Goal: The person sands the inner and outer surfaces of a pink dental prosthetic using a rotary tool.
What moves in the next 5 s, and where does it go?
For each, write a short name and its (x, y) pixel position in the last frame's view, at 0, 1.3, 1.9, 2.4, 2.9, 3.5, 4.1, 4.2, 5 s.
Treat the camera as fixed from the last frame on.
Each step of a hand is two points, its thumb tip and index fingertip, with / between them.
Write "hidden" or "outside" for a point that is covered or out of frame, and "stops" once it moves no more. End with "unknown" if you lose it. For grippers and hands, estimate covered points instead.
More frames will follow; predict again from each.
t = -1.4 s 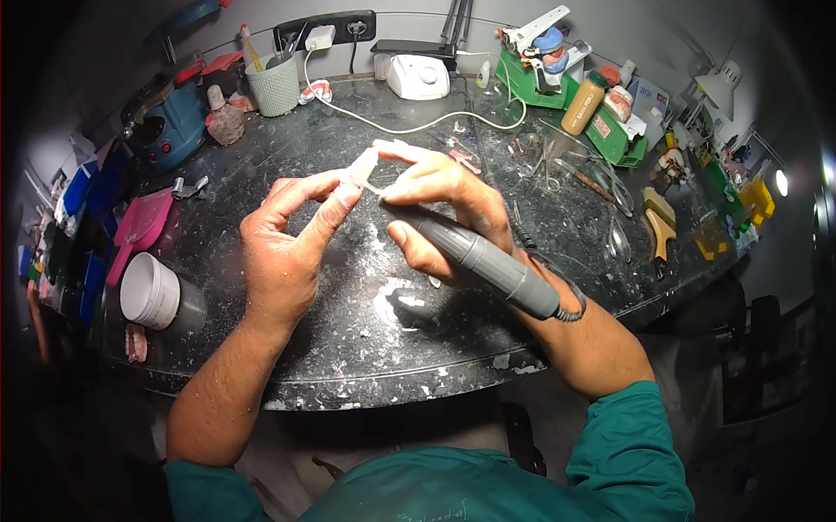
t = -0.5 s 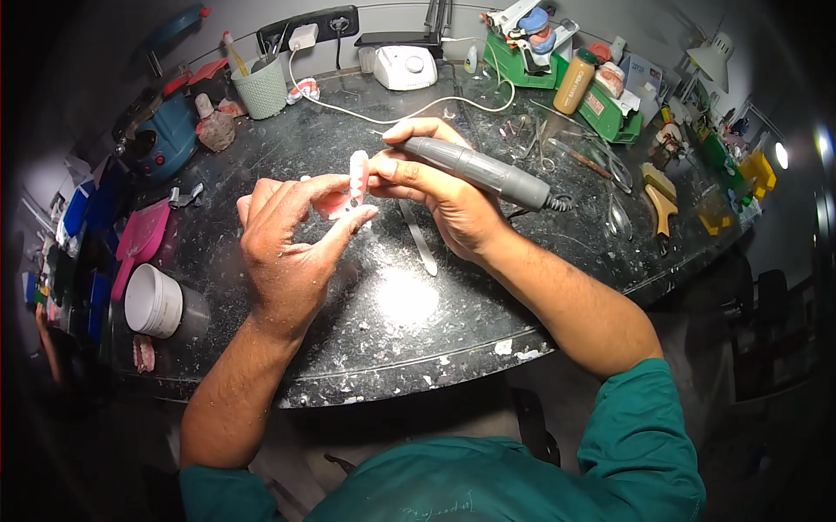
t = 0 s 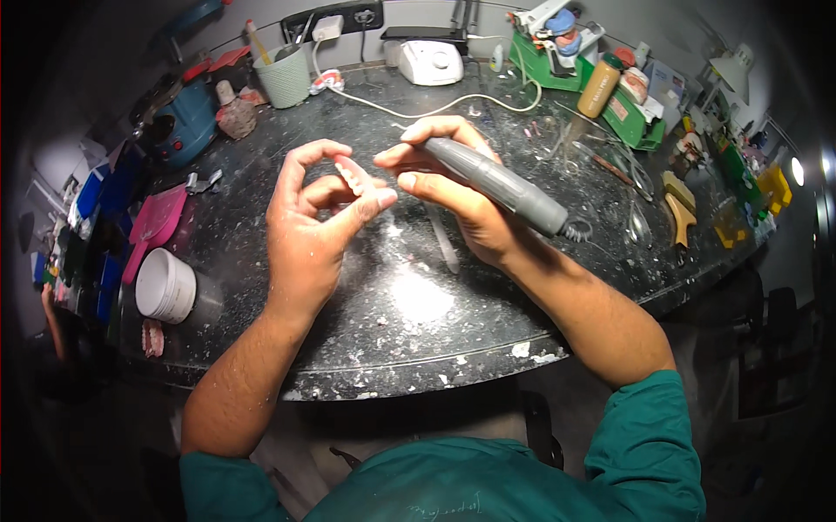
U-shaped pink denture: (355, 177) (389, 144) (389, 148) (376, 162) (351, 180) (381, 134) (392, 137) (392, 137) (392, 163)
gray rotary handpiece: (494, 184) (511, 180) (502, 206) (506, 220) (492, 236) (506, 203) (511, 203) (512, 202) (525, 205)
thin metal bur: (398, 127) (428, 105) (435, 93) (421, 100) (399, 124) (420, 111) (441, 94) (441, 93) hidden
left hand: (384, 196)/(351, 147) (365, 178)/(372, 162) (365, 181)/(359, 149) (368, 177)/(372, 149) (349, 169)/(341, 140) (358, 171)/(352, 142) (363, 172)/(372, 142) (368, 179)/(368, 140) (366, 174)/(363, 137)
right hand: (405, 183)/(407, 135) (421, 153)/(431, 116) (415, 167)/(432, 116) (403, 190)/(425, 132) (390, 196)/(397, 149) (409, 172)/(422, 126) (415, 161)/(435, 110) (414, 161)/(437, 110) (441, 154)/(450, 123)

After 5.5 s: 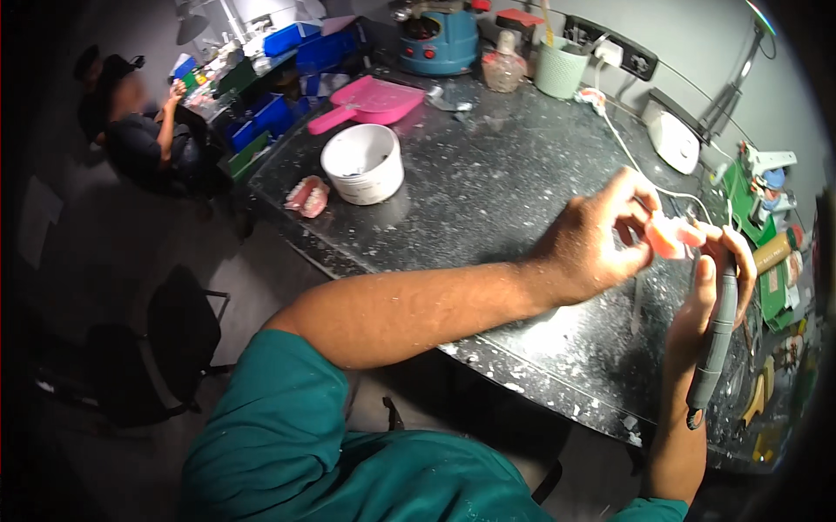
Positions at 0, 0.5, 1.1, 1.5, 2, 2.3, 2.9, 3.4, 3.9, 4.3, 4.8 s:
U-shaped pink denture: (669, 236) (658, 218) (657, 225) (654, 225) (657, 227) (660, 230) (641, 220) (555, 133) (621, 120) (532, 145) (532, 145)
gray rotary handpiece: (717, 333) (688, 337) (682, 337) (681, 338) (683, 336) (705, 327) (682, 284) (705, 256) (686, 242) (696, 243) (732, 249)
thin metal bur: hidden (668, 225) (659, 226) (659, 225) (651, 231) (715, 205) (681, 194) hidden hidden hidden hidden
left hand: (651, 244)/(655, 209) (641, 239)/(633, 187) (629, 237)/(639, 193) (627, 230)/(638, 192) (632, 228)/(639, 193) (635, 225)/(633, 207) (630, 217)/(631, 191) (549, 125)/(553, 117) (604, 102)/(609, 81) (542, 112)/(541, 97) (315, 97)/(311, 66)
right hand: (706, 262)/(723, 232) (657, 270)/(689, 251) (645, 270)/(683, 252) (643, 273)/(675, 254) (636, 275)/(679, 252) (670, 255)/(702, 226) (654, 231)/(672, 204) (688, 215)/(698, 199) (669, 214)/(680, 196) (676, 210)/(678, 190) (702, 213)/(697, 204)

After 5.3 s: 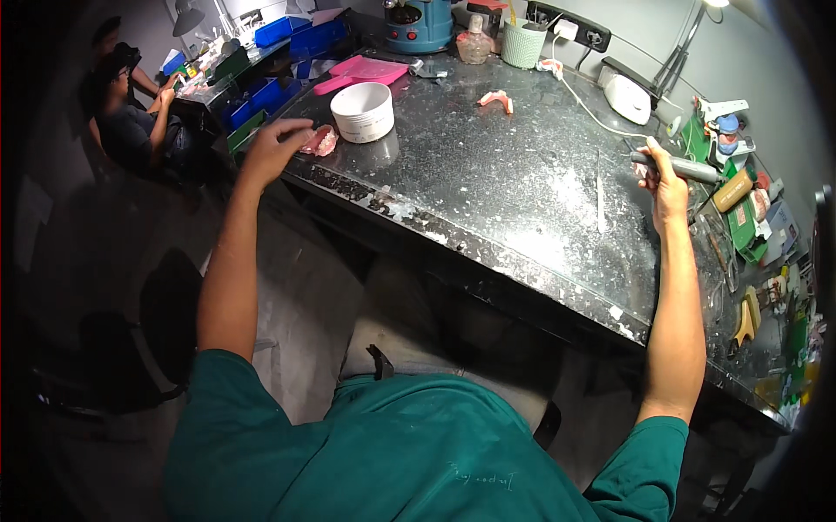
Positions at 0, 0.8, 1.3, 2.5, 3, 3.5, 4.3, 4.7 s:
gray rotary handpiece: (679, 166) (675, 167) (677, 169) (631, 157) (628, 165) (500, 37) (604, 92) outside
pink denture with full palate: (320, 141) (421, 88) (477, 105) (522, 131) stops
thin metal bur: hidden hidden hidden hidden hidden (632, 178) (609, 216) (609, 216)
left hand: (309, 129)/(309, 127) (399, 115)/(418, 110) (448, 127)/(448, 102) (636, 201)/(604, 197) (628, 198)/(613, 204) (543, 27)/(537, 53) (618, 99)/(607, 110) outside/(519, 12)
right hand: (654, 139)/(641, 148) (641, 140)/(635, 146) (638, 140)/(638, 136) (644, 151)/(600, 135) (681, 124)/(659, 109) (641, 180)/(646, 195) (695, 167)/(695, 186) (683, 158)/(680, 169)

